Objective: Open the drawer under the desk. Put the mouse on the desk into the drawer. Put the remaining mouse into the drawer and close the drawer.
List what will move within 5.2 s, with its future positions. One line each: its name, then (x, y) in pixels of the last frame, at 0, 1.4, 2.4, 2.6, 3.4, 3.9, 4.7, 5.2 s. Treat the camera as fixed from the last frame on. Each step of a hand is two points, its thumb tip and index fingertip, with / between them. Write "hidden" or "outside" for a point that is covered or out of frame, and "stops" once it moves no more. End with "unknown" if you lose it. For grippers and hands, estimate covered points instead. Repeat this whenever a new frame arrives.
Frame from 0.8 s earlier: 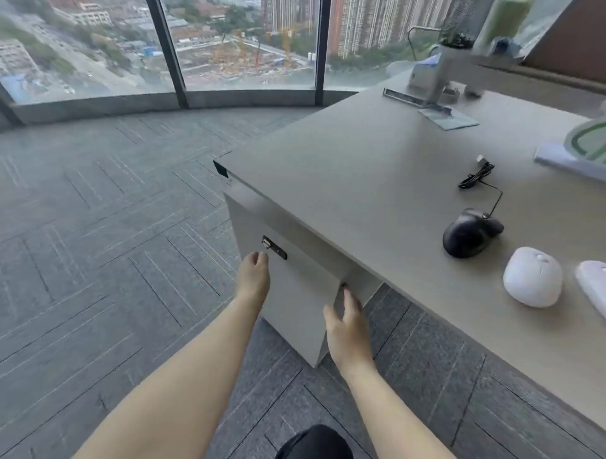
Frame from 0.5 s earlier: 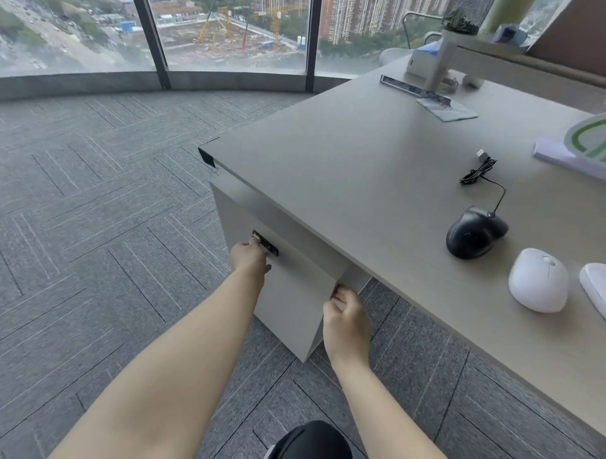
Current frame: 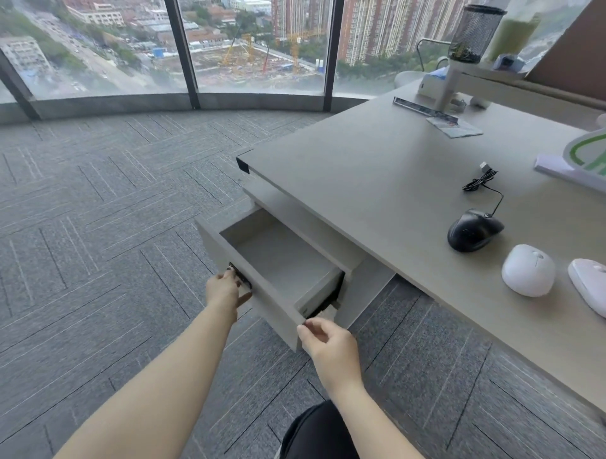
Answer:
beige cabinet drawer: (270, 270) (248, 300) stops
black wired mouse: (474, 231) (474, 231) (397, 91) (268, 180) (236, 276) (235, 292) stops
rounded white wireless mouse: (528, 271) (528, 271) (480, 202) (339, 231) hidden hidden (285, 289) (285, 289)
left hand: (234, 274)/(237, 274) (462, 238)/(458, 210) (399, 114)/(378, 61) (279, 194)/(258, 155) (248, 281)/(231, 271) (359, 208)/(362, 203) outside/(602, 266) (426, 188)/(419, 150)
right hand: (300, 328)/(299, 327) (511, 270)/(523, 237) (446, 209)/(462, 174) (323, 238)/(328, 209) (275, 300)/(276, 276) (405, 226)/(392, 221) outside outside

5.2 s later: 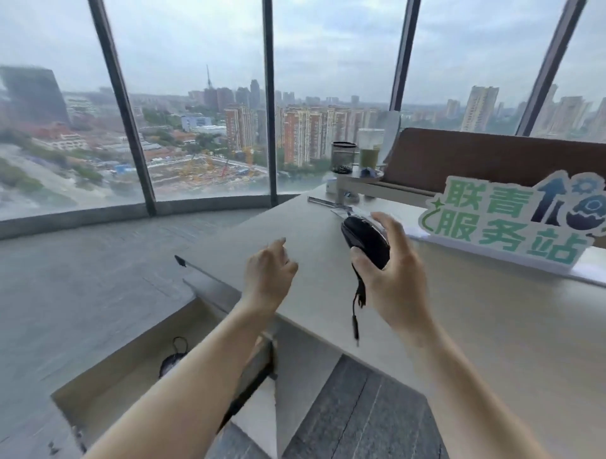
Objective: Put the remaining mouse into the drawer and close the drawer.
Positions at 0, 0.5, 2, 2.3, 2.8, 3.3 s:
beige cabinet drawer: (151, 377) (151, 377) (132, 414) (141, 409) (187, 355) (215, 325)
larger black wired mouse: (365, 241) (159, 343) (110, 454) (110, 454) (110, 454) hidden
left hand: (288, 260)/(283, 237) (118, 387)/(112, 377) outside/(59, 457) outside/(92, 433) (169, 386)/(179, 360) (221, 346)/(216, 325)
right hand: (355, 250)/(369, 215) (151, 356)/(161, 321) outside outside (207, 401)/(224, 399) (252, 352)/(282, 338)

